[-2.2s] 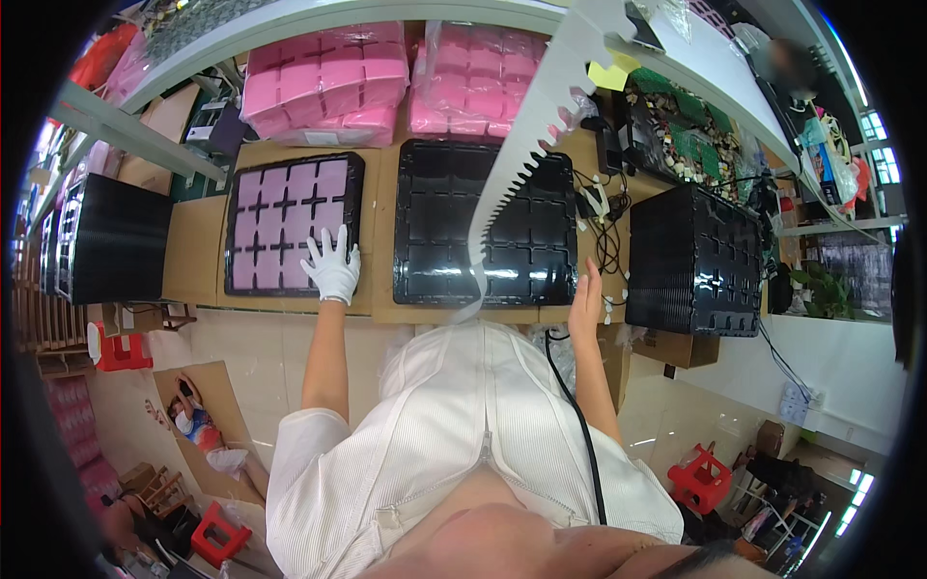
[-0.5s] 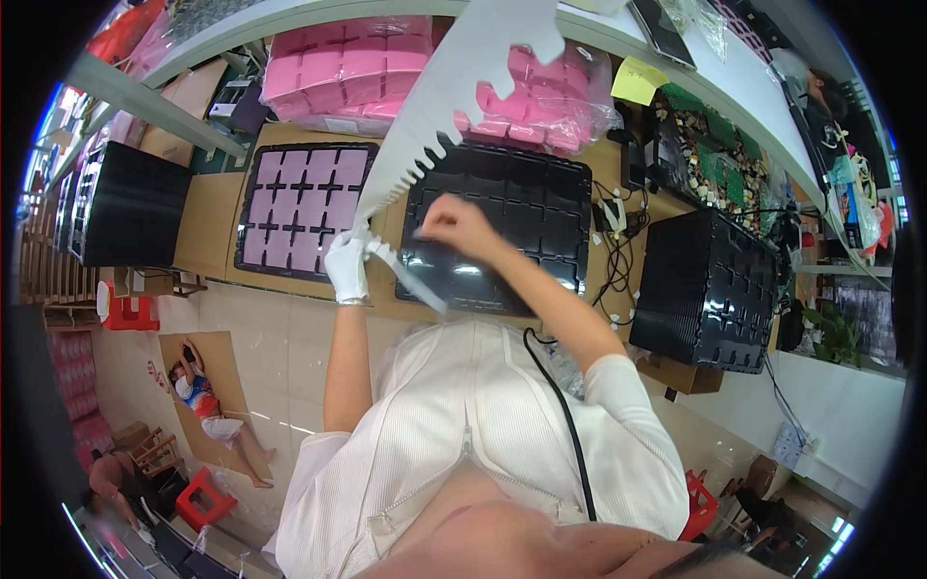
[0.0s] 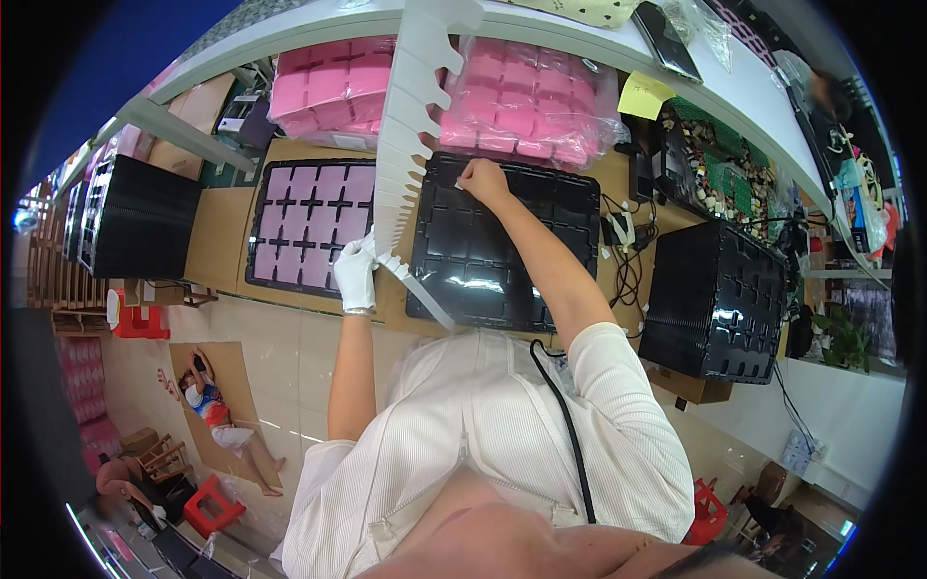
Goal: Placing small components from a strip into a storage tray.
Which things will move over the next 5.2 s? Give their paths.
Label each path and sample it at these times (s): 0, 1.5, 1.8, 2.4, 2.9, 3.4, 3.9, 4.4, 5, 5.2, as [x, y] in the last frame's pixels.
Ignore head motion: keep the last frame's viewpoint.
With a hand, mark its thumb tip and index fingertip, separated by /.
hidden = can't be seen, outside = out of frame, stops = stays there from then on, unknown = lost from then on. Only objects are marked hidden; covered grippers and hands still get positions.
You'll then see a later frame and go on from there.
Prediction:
long strip of white adhesive tabs: [397, 166] [429, 183] [456, 189] [480, 165] [452, 139] [460, 143] [439, 248] [370, 210] [411, 208] [424, 208]
small white adhesive tab: hidden hidden hidden hidden hidden hidden hidden [457, 290] [440, 284] [439, 299]
left hand: [372, 243]/[374, 238] [418, 234]/[421, 238] [443, 226]/[447, 224] [532, 210]/[535, 212] [538, 185]/[542, 190] [575, 183]/[581, 186] [494, 241]/[496, 241] [405, 267]/[403, 281] [390, 278]/[393, 290] [392, 276]/[394, 289]
right hand: [460, 181]/[465, 179] [565, 197]/[571, 197] [525, 238]/[515, 240] [580, 232]/[578, 226] [562, 221]/[557, 212] [570, 205]/[564, 204] [516, 280]/[515, 272] [463, 288]/[468, 286] [442, 280]/[448, 278] [448, 296]/[453, 296]

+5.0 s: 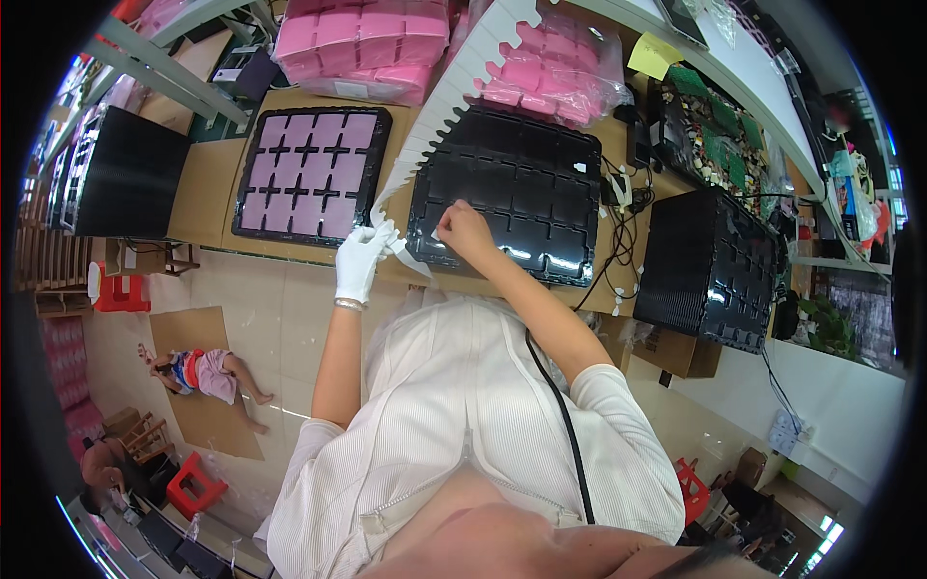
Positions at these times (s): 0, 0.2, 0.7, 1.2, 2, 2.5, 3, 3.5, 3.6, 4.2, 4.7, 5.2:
long strip of white adhesive tabs: [413, 152] [426, 152] [457, 157] [499, 150] [489, 134] [481, 132] [434, 145] [438, 155] [415, 187] [512, 125] stops
pink slotted foam sheet: hidden hidden hidden hidden hidden hidden hidden hidden hidden [509, 82] [515, 88] [498, 137]
small white adhesive tab: hidden hidden [461, 239] [552, 246] [548, 247] hidden hidden hidden hidden hidden hidden hidden
left hand: [387, 223]/[389, 238] [389, 222]/[390, 236] [452, 221]/[448, 232] [473, 224]/[464, 238] [451, 224]/[446, 233] [438, 227]/[434, 237] [398, 239]/[389, 238] [413, 298]/[411, 298] [425, 315]/[417, 309] [416, 210]/[406, 199] [445, 83]/[494, 93] [439, 142]/[440, 145]
right hand: [439, 231]/[444, 229] [445, 246]/[450, 246] [465, 245]/[469, 246] [560, 244]/[565, 244] [610, 298]/[613, 297] [570, 173]/[578, 174] [604, 262]/[607, 259] [542, 103]/[538, 82] [539, 103]/[538, 85] [532, 87]/[538, 87] [539, 75]/[536, 81] [561, 168]/[558, 165]

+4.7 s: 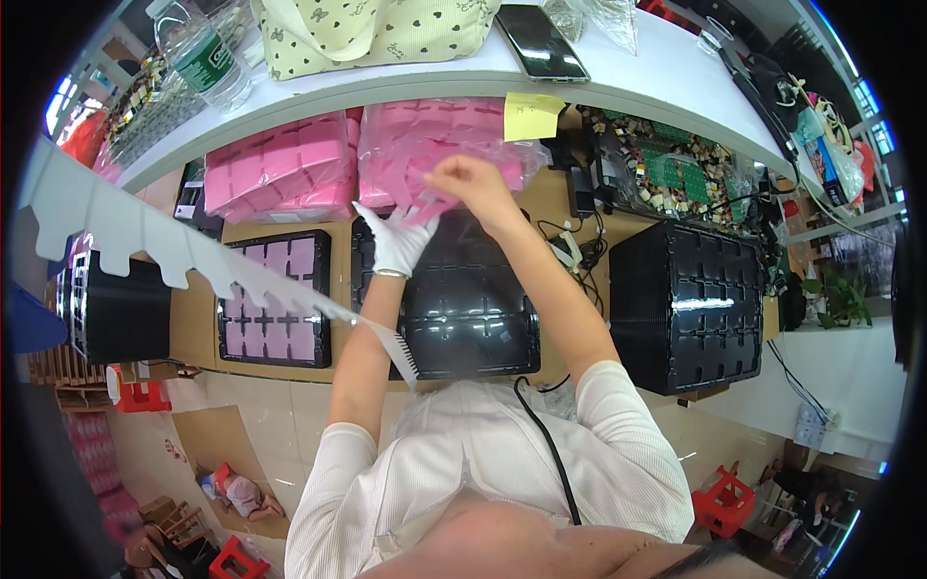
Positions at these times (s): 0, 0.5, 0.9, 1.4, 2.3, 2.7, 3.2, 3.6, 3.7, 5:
long strip of white adhesive tabs: [282, 289] [282, 289] [282, 289] [282, 289] [282, 289] [282, 289] [282, 289] [282, 289] [282, 289] [359, 298]
black plastic tray: [449, 294] [449, 294] [449, 294] [449, 294] [449, 294] [449, 294] [441, 285] [276, 291] [279, 297] [269, 304]
pink slotted foam sheet: [427, 181] [428, 232] [451, 279] [447, 288] [448, 290] [448, 290] [446, 282] [278, 290] [280, 296] [266, 306]
left hand: [356, 200]/[414, 188] [369, 256]/[374, 256] [377, 323]/[361, 314] [385, 342]/[358, 321] [390, 270]/[376, 245] [380, 355]/[375, 350] [371, 327]/[353, 318] [212, 331]/[209, 328] [218, 329]/[214, 327] [395, 343]/[391, 329]
right hand: [430, 174]/[433, 178] [494, 250]/[492, 246] [512, 320]/[521, 312] [517, 316]/[529, 305] [514, 254]/[520, 231] [512, 361]/[505, 341] [539, 327]/[552, 307] [550, 333]/[560, 314] [548, 337]/[558, 318] [445, 335]/[444, 314]

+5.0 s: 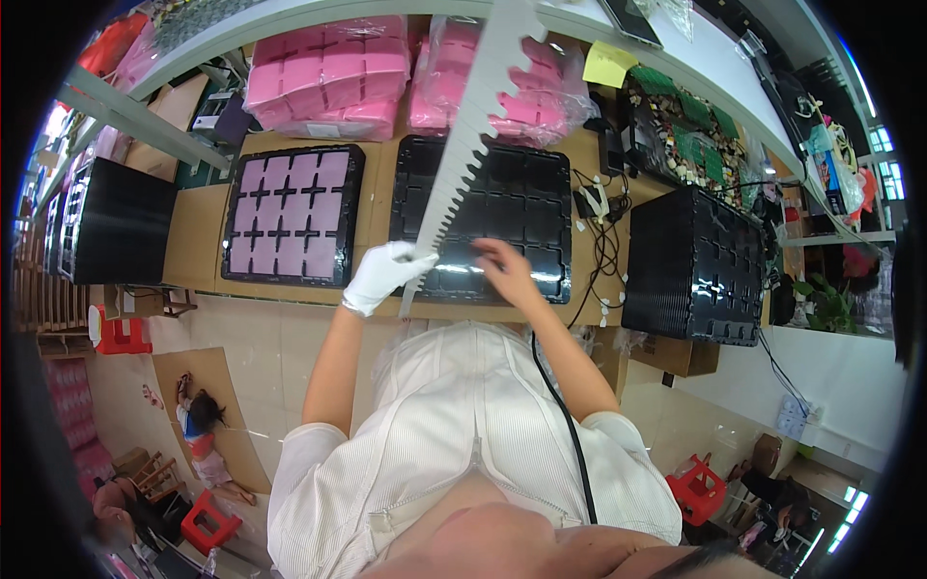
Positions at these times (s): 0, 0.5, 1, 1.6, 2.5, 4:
long strip of white adhesive tabs: [453, 171] [395, 174] [346, 176] [412, 152] [416, 166] [426, 186]
small white adhesive tab: hidden [451, 267] [419, 197] hidden hidden hidden
left hand: [430, 262]/[425, 250] [437, 241]/[426, 236] [376, 228]/[370, 227] [378, 229]/[376, 226] [406, 218]/[404, 216] [404, 242]/[404, 243]
right hand: [476, 263]/[476, 242] [457, 269]/[458, 264] [424, 193]/[425, 190] [424, 175]/[430, 159] [438, 248]/[439, 242] [421, 258]/[422, 255]

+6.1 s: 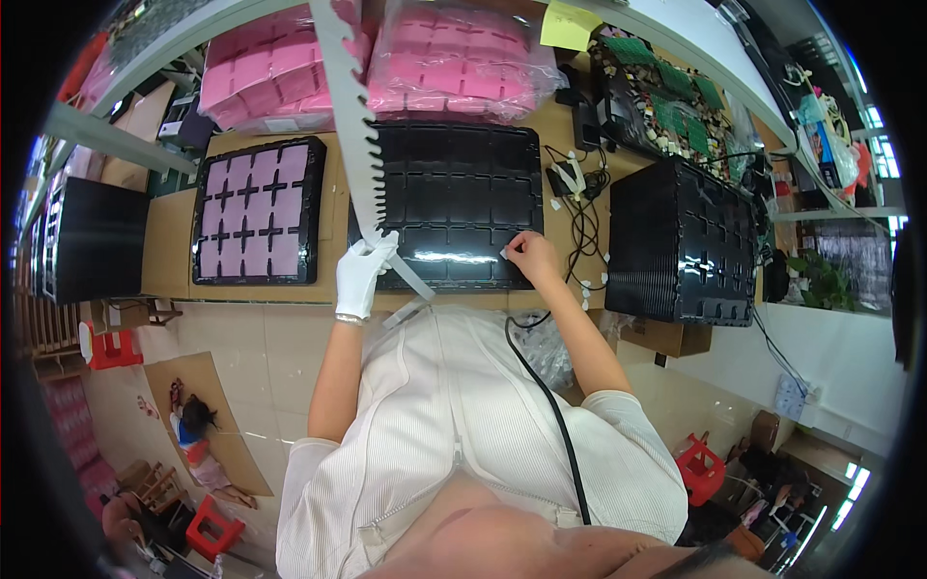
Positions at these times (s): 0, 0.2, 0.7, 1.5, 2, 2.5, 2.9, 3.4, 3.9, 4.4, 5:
long strip of white adhesive tabs: [362, 174] [355, 173] [216, 246] [396, 114] stops
pink slotted foam sheet: hidden hidden hidden hidden [449, 80] [449, 83] [453, 131] [441, 201] [444, 209] stops
left hand: [393, 236]/[390, 245] [388, 239]/[384, 251] [325, 293]/[316, 303] [326, 359]/[316, 341] [348, 174]/[345, 167] [373, 99]/[419, 99] [389, 141]/[398, 145] [372, 247]/[358, 268] [371, 246]/[353, 271] [338, 185]/[329, 185] [379, 275]/[383, 253]
right hand: [507, 249]/[513, 247] [504, 269]/[509, 267] [569, 347]/[577, 344] [474, 97]/[477, 87] [471, 86]/[478, 82] [482, 71]/[485, 68] [526, 158]/[520, 154] [521, 245]/[527, 234] [524, 249]/[530, 240] [551, 195]/[557, 194] [517, 274]/[510, 253]

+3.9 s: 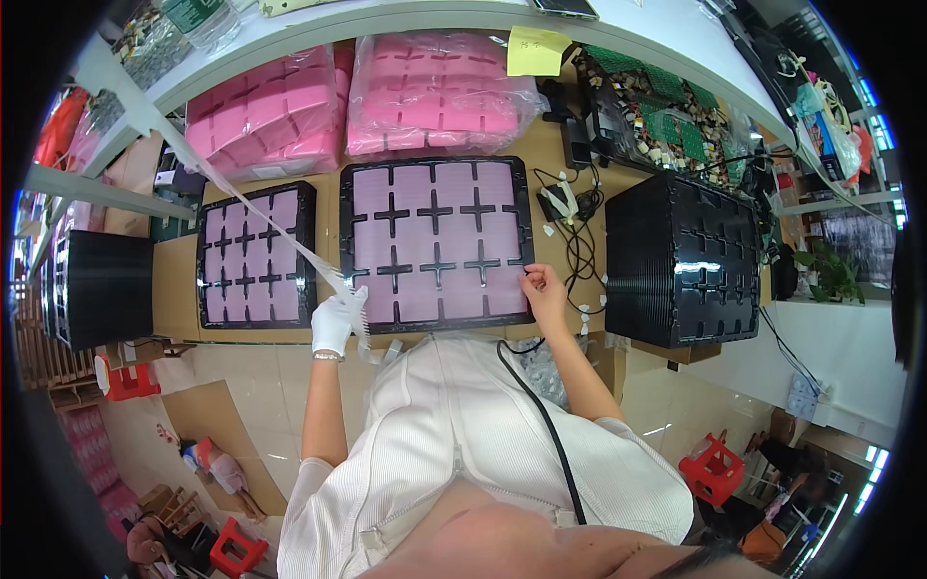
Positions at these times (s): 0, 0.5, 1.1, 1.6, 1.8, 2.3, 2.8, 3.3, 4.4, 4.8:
long strip of white adhesive tabs: [268, 221] [268, 221] [268, 221] [268, 221] [268, 221] [268, 221] [268, 221] [354, 213] [346, 201] [353, 197]
black plastic tray: [437, 243] [437, 243] [437, 243] [433, 242] [380, 246] [271, 255] [251, 264] stops
pink slotted foam sheet: [437, 243] [438, 242] [438, 242] [437, 240] [382, 245] [271, 255] [249, 264] stops
left hand: [367, 288]/[352, 311] [329, 231]/[321, 230] [378, 315]/[379, 293] [357, 293]/[340, 291] [292, 295]/[280, 288] [223, 282]/[207, 289] [315, 270]/[298, 249] [338, 255]/[338, 253] [336, 266]/[343, 267] [341, 263]/[349, 263]
right hand: [520, 278]/[525, 268] [543, 222]/[549, 220] [513, 305]/[505, 284] [518, 285]/[531, 256] [537, 276]/[548, 251] [519, 271]/[522, 246] [502, 281]/[506, 253] [391, 319]/[377, 289] [387, 196]/[392, 190] [383, 192]/[391, 189]

